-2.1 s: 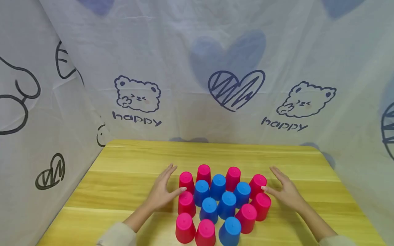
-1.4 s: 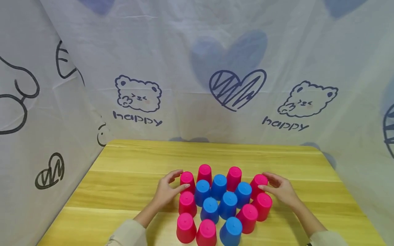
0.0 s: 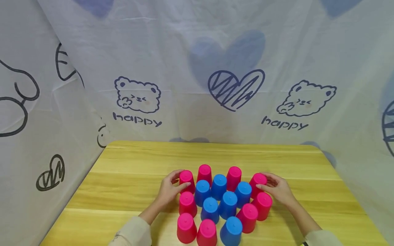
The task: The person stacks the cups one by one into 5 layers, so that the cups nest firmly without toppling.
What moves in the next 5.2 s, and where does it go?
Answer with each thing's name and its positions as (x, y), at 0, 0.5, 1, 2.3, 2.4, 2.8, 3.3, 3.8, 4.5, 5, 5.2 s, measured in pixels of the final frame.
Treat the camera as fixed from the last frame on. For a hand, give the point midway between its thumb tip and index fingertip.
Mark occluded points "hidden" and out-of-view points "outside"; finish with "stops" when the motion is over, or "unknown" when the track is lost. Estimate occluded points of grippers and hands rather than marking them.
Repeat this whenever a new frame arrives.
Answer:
pink plastic cup: (187, 181) (186, 176) (188, 168) (200, 160) (200, 160) (202, 159) stops
pink plastic cup: (258, 184) (258, 184) (258, 184) (258, 184) (258, 184) (258, 184) (258, 184) (261, 183) (264, 172) (260, 165) (258, 162)
left hand: (186, 173) (185, 166) (187, 159) (199, 153) (199, 153) (201, 154) (202, 155) (193, 154) (193, 163) (198, 167) (199, 167)
right hand: (255, 176) (255, 176) (255, 176) (254, 177) (255, 177) (255, 176) (254, 177) (258, 174) (261, 163) (257, 156) (255, 154)

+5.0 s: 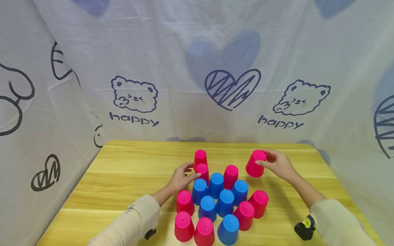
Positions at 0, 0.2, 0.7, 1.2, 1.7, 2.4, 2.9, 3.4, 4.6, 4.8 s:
pink plastic cup: (256, 163) (254, 160) (246, 155) (238, 151) (228, 152) (218, 160) (217, 161) (216, 160) (220, 164) (220, 164)
right hand: (254, 155) (252, 153) (245, 147) (235, 143) (227, 143) (218, 149) (215, 152) (214, 153) (221, 155) (224, 157)

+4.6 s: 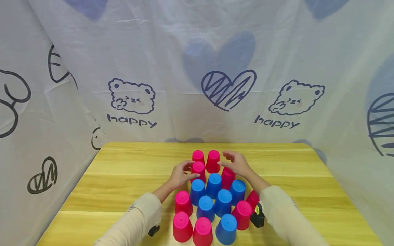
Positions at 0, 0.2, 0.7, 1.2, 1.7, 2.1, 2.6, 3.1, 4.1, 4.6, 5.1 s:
pink plastic cup: (198, 172) (198, 171) (199, 167) (203, 162) (207, 159) (211, 156) (217, 155) (225, 157) (233, 160) (234, 162) (232, 168)
pink plastic cup: (228, 178) (228, 178) (228, 176) (228, 176) (229, 176) (234, 174) (241, 171) (245, 170) stops
left hand: (196, 166) (195, 164) (196, 160) (200, 155) (204, 152) (208, 148) (214, 148) (222, 149) (230, 153) (233, 155) (232, 159)
right hand: (218, 155) (221, 157) (226, 165) (226, 167) (227, 168) (232, 164) (238, 162) (242, 161) stops

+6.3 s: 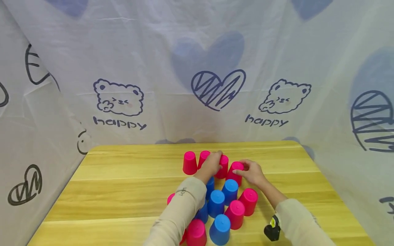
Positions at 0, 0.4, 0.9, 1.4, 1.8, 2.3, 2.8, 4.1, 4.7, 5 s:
pink plastic cup: (235, 173) (234, 173) (234, 171) (235, 167) (237, 165) stops
left hand: (220, 158) (220, 155) (212, 148) (198, 156) (191, 162) (183, 169) (180, 176) (174, 185) (173, 190) (174, 192)
right hand: (233, 164) (231, 164) (231, 162) (232, 158) (233, 156) (233, 153) (233, 153) (240, 147) (246, 153) (246, 161)

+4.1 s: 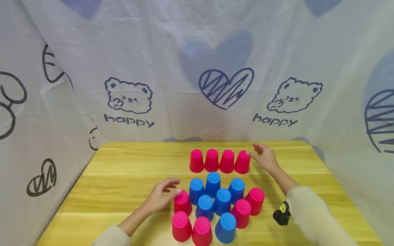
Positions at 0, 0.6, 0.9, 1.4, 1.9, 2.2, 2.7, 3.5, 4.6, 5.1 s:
pink plastic cup: (254, 201) (254, 201) (254, 201) (254, 201) (254, 201) (254, 201) (255, 201) (256, 201) (255, 192) (255, 188)
left hand: (181, 182) (180, 187) (181, 189) (181, 191) (181, 193) (181, 194) (183, 194) (183, 196) (182, 194) (180, 192)
right hand: (247, 147) (253, 152) (253, 160) (251, 169) (251, 179) (251, 184) (251, 190) (252, 192) (253, 183) (252, 179)

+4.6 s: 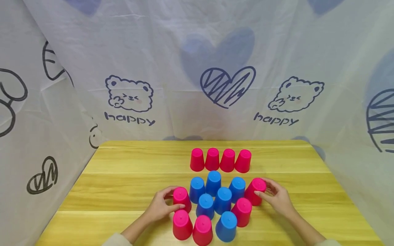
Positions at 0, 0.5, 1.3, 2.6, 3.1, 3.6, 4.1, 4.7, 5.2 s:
pink plastic cup: (182, 200) (179, 199) (176, 196) (173, 187) (172, 183) (174, 180) (177, 175) (182, 171) (183, 169)
pink plastic cup: (255, 191) (255, 187) (253, 181) (256, 173) (258, 170) (260, 166) (259, 163) stops
left hand: (183, 192) (181, 191) (178, 188) (174, 179) (173, 176) (174, 172) (177, 168) (183, 164) (185, 161)
right hand: (253, 182) (253, 178) (250, 172) (253, 164) (255, 161) (257, 158) (257, 155) (259, 155) (263, 155)

